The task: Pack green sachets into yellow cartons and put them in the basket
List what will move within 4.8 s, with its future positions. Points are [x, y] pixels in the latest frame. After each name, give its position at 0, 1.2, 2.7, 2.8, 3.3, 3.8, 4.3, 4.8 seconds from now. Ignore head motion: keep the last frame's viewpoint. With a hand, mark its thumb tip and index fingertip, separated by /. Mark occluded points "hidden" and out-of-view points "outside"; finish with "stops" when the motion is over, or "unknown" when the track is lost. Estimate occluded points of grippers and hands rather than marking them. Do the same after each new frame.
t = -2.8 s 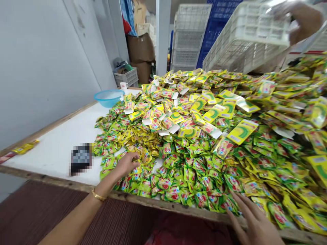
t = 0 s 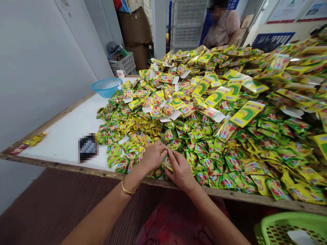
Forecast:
yellow carton: [213, 114] [213, 114] [213, 114] [213, 114] [213, 114] [217, 114] [185, 160] [186, 150]
yellow carton: hidden hidden hidden hidden hidden hidden [183, 138] [163, 154]
bunch of green and yellow sachets: hidden hidden [170, 146] [169, 146] [167, 150] [160, 150] [156, 149] [154, 153]
left hand: [166, 150]/[168, 152] [166, 153]/[169, 151] [171, 149]/[170, 150] [170, 150]/[171, 149] [169, 151]/[168, 146] [162, 149]/[161, 147] [156, 152]/[156, 144] [155, 154]/[154, 147]
right hand: [168, 166]/[168, 149] [166, 163]/[172, 147] [253, 204]/[261, 188] [240, 193]/[243, 178] [210, 118]/[218, 112] [229, 114]/[226, 112] [188, 148]/[184, 147] [185, 162]/[185, 146]

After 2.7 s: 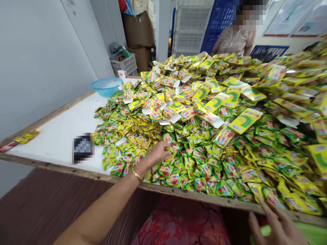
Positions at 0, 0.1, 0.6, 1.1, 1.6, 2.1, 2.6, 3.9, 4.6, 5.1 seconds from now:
yellow carton: [211, 118] [211, 118] [211, 118] [216, 120] [183, 165] [184, 155] [188, 155] [172, 169] [177, 183] hidden
yellow carton: hidden hidden hidden hidden [181, 143] [161, 158] stops
bunch of green and yellow sachets: [168, 150] [167, 150] [165, 154] [158, 153] [154, 153] [151, 156] [134, 156] [166, 156] hidden hidden
left hand: [169, 153]/[167, 154] [168, 154]/[169, 153] [167, 156]/[166, 150] [160, 153]/[159, 151] [153, 156]/[154, 148] [152, 158]/[152, 150] [135, 152]/[131, 148] [170, 160]/[169, 165] [177, 174]/[176, 187] [154, 151]/[153, 149]
right hand: [250, 213]/[258, 197] [236, 201]/[240, 186] [209, 124]/[217, 118] [227, 121]/[224, 119] [186, 153]/[182, 152] [182, 167]/[183, 151] [186, 162]/[190, 147] [169, 174]/[172, 155] [176, 185]/[178, 167] unknown

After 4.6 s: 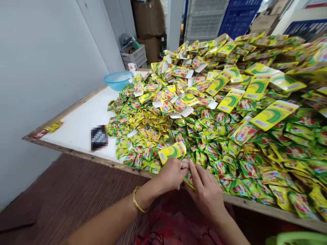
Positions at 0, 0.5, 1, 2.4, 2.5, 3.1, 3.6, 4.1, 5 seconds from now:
yellow carton: [172, 152] [172, 152] [172, 152] [183, 172] [183, 171] [180, 163] [180, 167] stops
bunch of green and yellow sachets: hidden hidden [151, 134] [162, 155] [163, 156] [166, 148] [172, 150] [175, 150] [175, 158]
left hand: [189, 169]/[188, 182] [165, 144]/[164, 142] [156, 135]/[152, 138] [163, 153]/[165, 148] [163, 154]/[166, 150] [165, 144]/[166, 143] [175, 147]/[173, 147] [177, 149]/[178, 144] [179, 157]/[182, 156]

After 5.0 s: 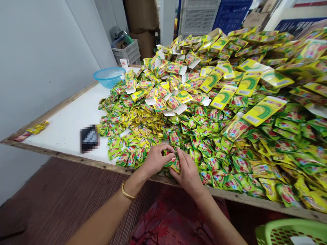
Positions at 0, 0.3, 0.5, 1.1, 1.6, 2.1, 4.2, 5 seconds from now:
left hand: [173, 155]/[175, 154] [174, 158]/[177, 160] [174, 157]/[177, 161] [177, 156]/[176, 152] [175, 158]/[179, 152] [173, 159]/[178, 158] [149, 140]/[150, 143] [138, 136]/[137, 131]
right hand: [171, 165]/[177, 147] [171, 167]/[177, 149] [170, 168]/[177, 149] [171, 166]/[180, 148] [171, 166]/[181, 147] [171, 165]/[182, 147] [249, 207]/[244, 190] [226, 127]/[249, 116]

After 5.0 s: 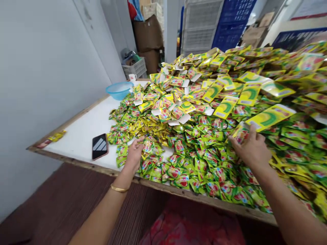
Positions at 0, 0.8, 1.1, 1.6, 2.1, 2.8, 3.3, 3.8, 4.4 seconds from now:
yellow carton: [241, 134] [202, 162] [199, 163] [199, 163] [199, 163] [197, 164] [181, 170] [178, 171] [176, 173]
yellow carton: [270, 118] [233, 137] stops
bunch of green and yellow sachets: [148, 146] [160, 155] [153, 153] [160, 159] [169, 167] [168, 171] [167, 159] [170, 160] hidden
left hand: [145, 145]/[144, 140] [159, 153]/[157, 150] [150, 152]/[147, 149] [156, 155]/[154, 152] [165, 160]/[164, 163] [173, 167]/[167, 170] [167, 155]/[163, 160] [173, 157]/[170, 163] [173, 164]/[173, 168]
right hand: [230, 136]/[253, 125] [167, 164]/[168, 160] [170, 167]/[168, 170] [158, 167]/[161, 162] [177, 162]/[174, 166] [186, 174]/[185, 158] [180, 171]/[180, 154] [177, 172]/[177, 155] [176, 176]/[175, 158]

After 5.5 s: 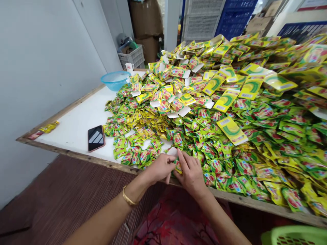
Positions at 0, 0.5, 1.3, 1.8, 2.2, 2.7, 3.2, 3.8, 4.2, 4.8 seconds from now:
yellow carton: [232, 131] [232, 131] [232, 131] [232, 131] [232, 131] [232, 131] [232, 131] [227, 129] [196, 145] [186, 161]
bunch of green and yellow sachets: hidden hidden [174, 162] [176, 156] [177, 155] [176, 148] [182, 150] [171, 151] [170, 150] [168, 152]
left hand: [176, 168]/[180, 173] [173, 136]/[169, 135] [172, 165]/[171, 170] [174, 151]/[167, 155] [174, 150]/[168, 155] [171, 144]/[170, 148] [186, 152]/[182, 154] [175, 151]/[171, 154] [175, 150]/[172, 150] [173, 154]/[171, 152]

